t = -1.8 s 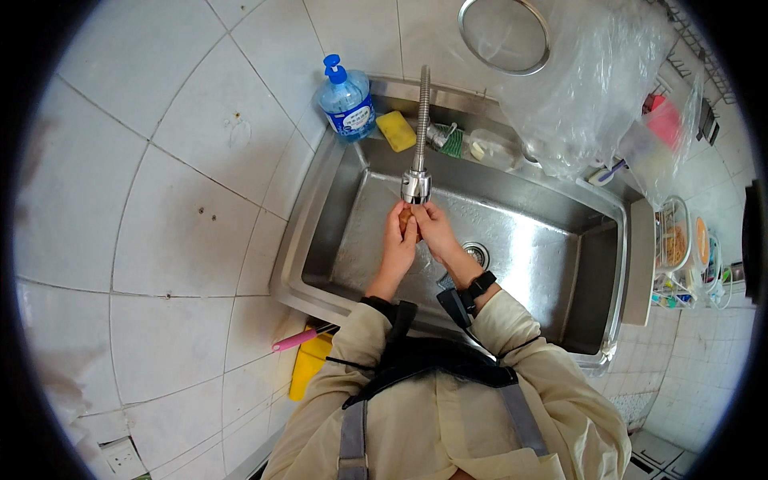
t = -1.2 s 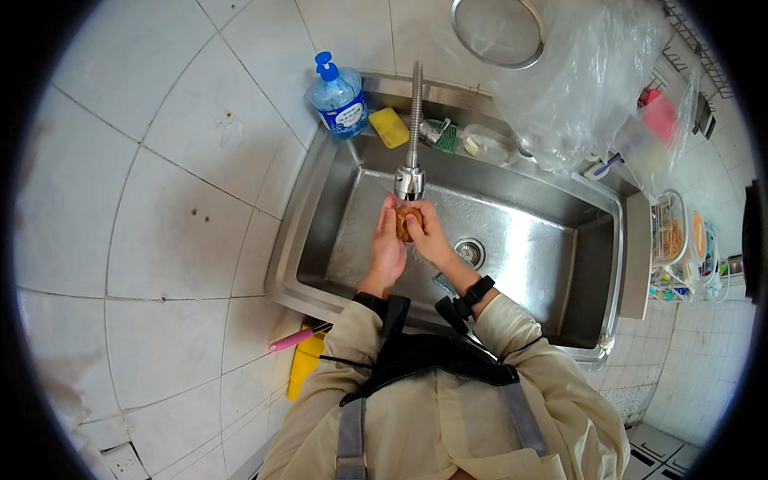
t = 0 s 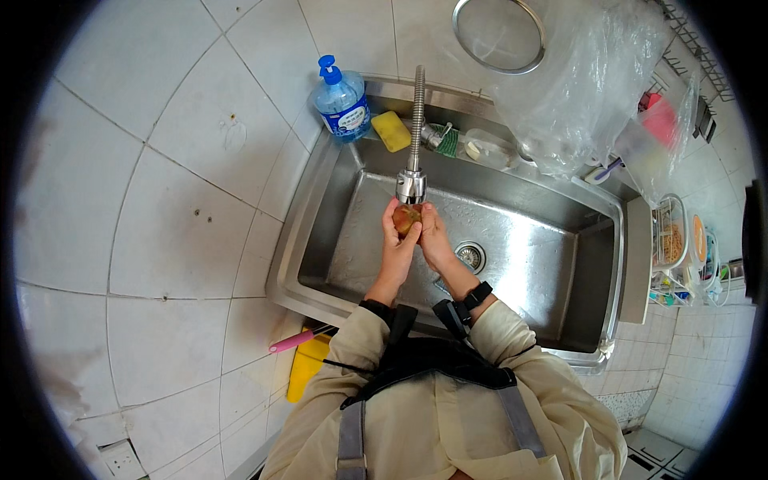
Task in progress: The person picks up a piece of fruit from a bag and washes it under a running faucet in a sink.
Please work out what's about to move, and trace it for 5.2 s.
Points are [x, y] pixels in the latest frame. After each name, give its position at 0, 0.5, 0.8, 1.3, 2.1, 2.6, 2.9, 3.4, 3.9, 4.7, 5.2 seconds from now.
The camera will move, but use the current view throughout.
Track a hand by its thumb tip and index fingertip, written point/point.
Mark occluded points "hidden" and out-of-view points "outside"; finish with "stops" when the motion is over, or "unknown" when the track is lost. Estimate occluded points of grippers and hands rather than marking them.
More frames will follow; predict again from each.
yellow-red round fruit: [407, 220] [402, 224] [412, 224] [415, 233] [412, 226] [416, 230] [416, 234] [414, 229] [408, 224] [409, 233] [414, 235]
left hand: [412, 222]/[400, 203] [379, 215]/[395, 208] [386, 216]/[403, 206] [401, 219]/[412, 217] [396, 220]/[400, 203] [410, 216]/[412, 211] [404, 219]/[411, 217] [391, 217]/[400, 207] [391, 213]/[398, 204] [393, 216]/[402, 212] [400, 218]/[407, 215]
right hand: [428, 205]/[410, 207] [406, 222]/[407, 210] [410, 211]/[412, 208] [419, 220]/[416, 208] [417, 211]/[410, 207] [423, 217]/[415, 204] [422, 228]/[416, 213] [412, 224]/[411, 207] [410, 216]/[405, 211] [408, 218]/[406, 216] [415, 222]/[412, 220]

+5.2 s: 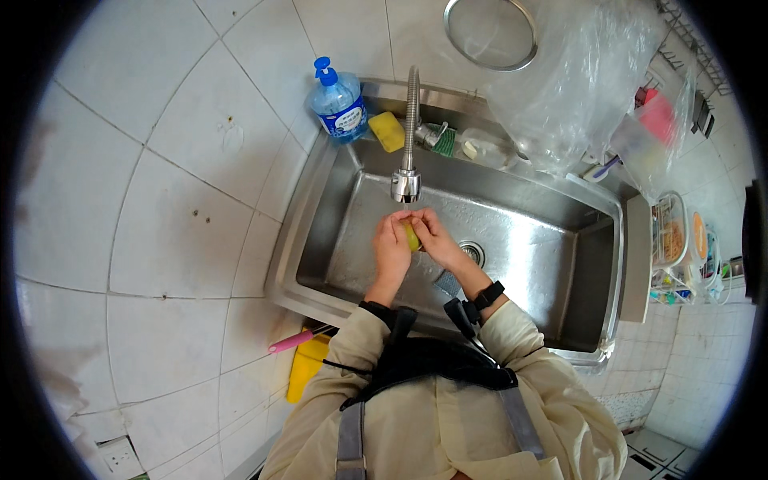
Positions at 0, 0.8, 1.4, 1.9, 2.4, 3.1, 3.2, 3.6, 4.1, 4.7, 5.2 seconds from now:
yellow-red round fruit: [410, 235] [410, 234] [412, 242] [399, 230] [395, 230] [404, 229] [405, 230] [404, 225] [401, 225] [394, 223] [402, 219]
left hand: [396, 218]/[403, 215] [392, 223]/[401, 214] [396, 219]/[405, 220] [380, 222]/[400, 219] [374, 222]/[402, 221] [382, 224]/[410, 231] [381, 221]/[403, 228] [403, 216]/[395, 210] [380, 215]/[391, 209] [371, 219]/[394, 218] [385, 214]/[393, 204]
right hand: [412, 222]/[409, 220] [414, 235]/[409, 216] [414, 225]/[410, 220] [408, 233]/[414, 208] [401, 238]/[391, 225] [405, 232]/[410, 206] [406, 229]/[406, 209] [411, 220]/[409, 206] [413, 223]/[409, 208] [410, 237]/[408, 207] [413, 220]/[414, 200]

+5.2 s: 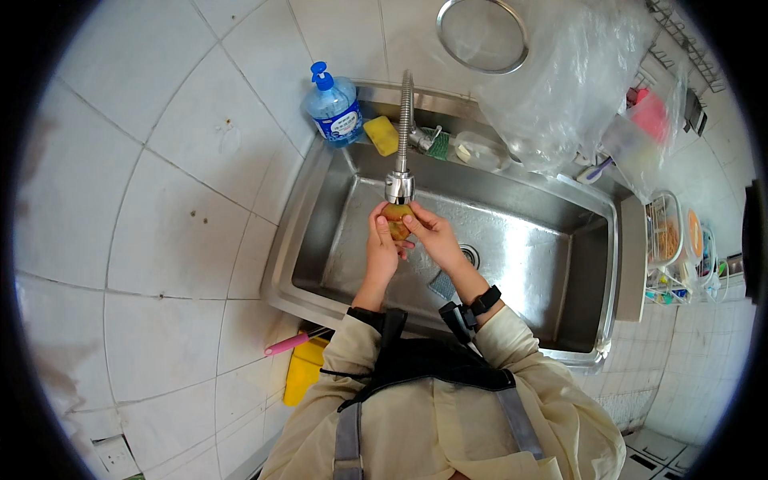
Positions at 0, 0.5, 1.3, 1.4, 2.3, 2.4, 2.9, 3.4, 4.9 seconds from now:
left hand: [381, 216]/[388, 206] [377, 224]/[387, 214] [392, 221]/[391, 205] [399, 220]/[396, 206] [387, 218]/[399, 210] [380, 221]/[394, 213] [384, 222]/[380, 208] [377, 216]/[394, 213] [373, 221]/[394, 210]
right hand: [408, 222]/[410, 201] [402, 242]/[410, 206] [402, 220]/[403, 214] [406, 219]/[405, 214] [407, 222]/[408, 207] [397, 230]/[401, 211] [393, 208]/[391, 208] [399, 230]/[407, 209] [405, 225]/[403, 208]

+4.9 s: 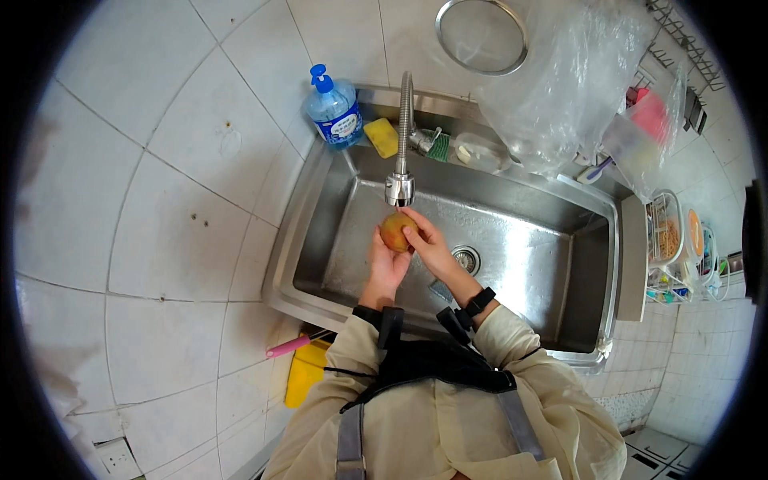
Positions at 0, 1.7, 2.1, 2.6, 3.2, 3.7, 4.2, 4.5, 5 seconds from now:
yellow-red round fruit: [398, 232] [420, 263] [496, 261] [555, 304] [585, 441] [610, 440] [672, 417] [694, 377] [712, 333]
left hand: [373, 223]/[394, 212] [412, 256]/[428, 254] [415, 260]/[421, 254] [426, 293]/[415, 270] [557, 364]/[562, 345] [608, 442]/[609, 428] [664, 425]/[680, 409] [700, 369]/[693, 379] [715, 327]/[711, 336]
right hand: [406, 227]/[403, 209] [422, 287]/[429, 241] [482, 272]/[504, 245] [550, 299]/[564, 298] [583, 439]/[589, 443] [607, 440]/[616, 446] [597, 465]/[594, 467] [564, 452]/[559, 453] [654, 418]/[651, 419]

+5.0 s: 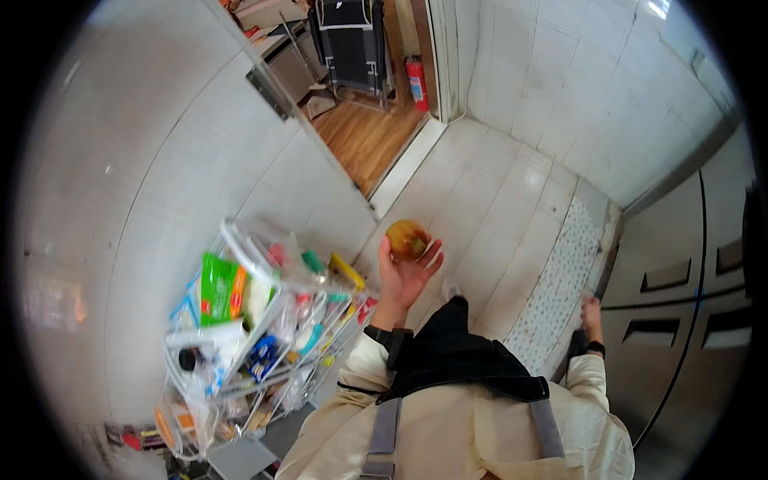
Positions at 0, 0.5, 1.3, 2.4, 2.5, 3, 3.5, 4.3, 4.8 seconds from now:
yellow-red round fruit: [406, 240] [383, 155] [317, 133] [260, 180] [260, 187] [218, 224] [198, 264] [127, 304] [116, 307]
left hand: [388, 236]/[422, 231] [394, 154]/[377, 156] [319, 124]/[318, 135] [259, 176]/[264, 176] [257, 184]/[262, 182] [215, 218]/[223, 223] [195, 261]/[201, 262] [127, 299]/[128, 308] [118, 305]/[115, 308]
right hand: [581, 306]/[584, 303] [533, 268]/[534, 272] [407, 91]/[410, 92] [259, 121]/[261, 122] [266, 123]/[268, 123] [228, 148]/[231, 148] [167, 233]/[170, 234] [167, 244]/[170, 244] [112, 274]/[112, 275]

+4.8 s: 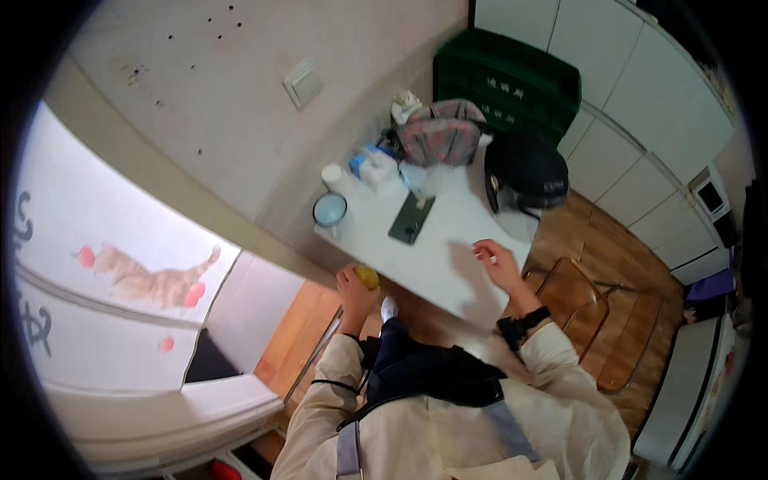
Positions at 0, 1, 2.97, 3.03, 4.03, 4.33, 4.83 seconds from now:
yellow-red round fruit: [365, 278] [368, 226] hidden hidden hidden hidden [503, 291]
white paper tissue: [377, 163] [366, 131] [612, 382] [615, 380] [622, 405] [611, 397] hidden
transparent amber folding chair: [588, 318] [588, 318] [588, 318] [588, 318] [588, 318] [588, 318] [576, 328]
left hand: [378, 288]/[359, 268] [379, 251]/[374, 221] [620, 362]/[618, 382] [621, 360]/[620, 380] [631, 389]/[629, 385] [618, 379]/[618, 382] [578, 397]/[568, 403]
right hand: [482, 252]/[478, 245] [384, 129]/[383, 135] [613, 389]/[631, 376] [617, 388]/[634, 375] [627, 399]/[639, 389] [634, 391]/[644, 388] [606, 372]/[604, 372]

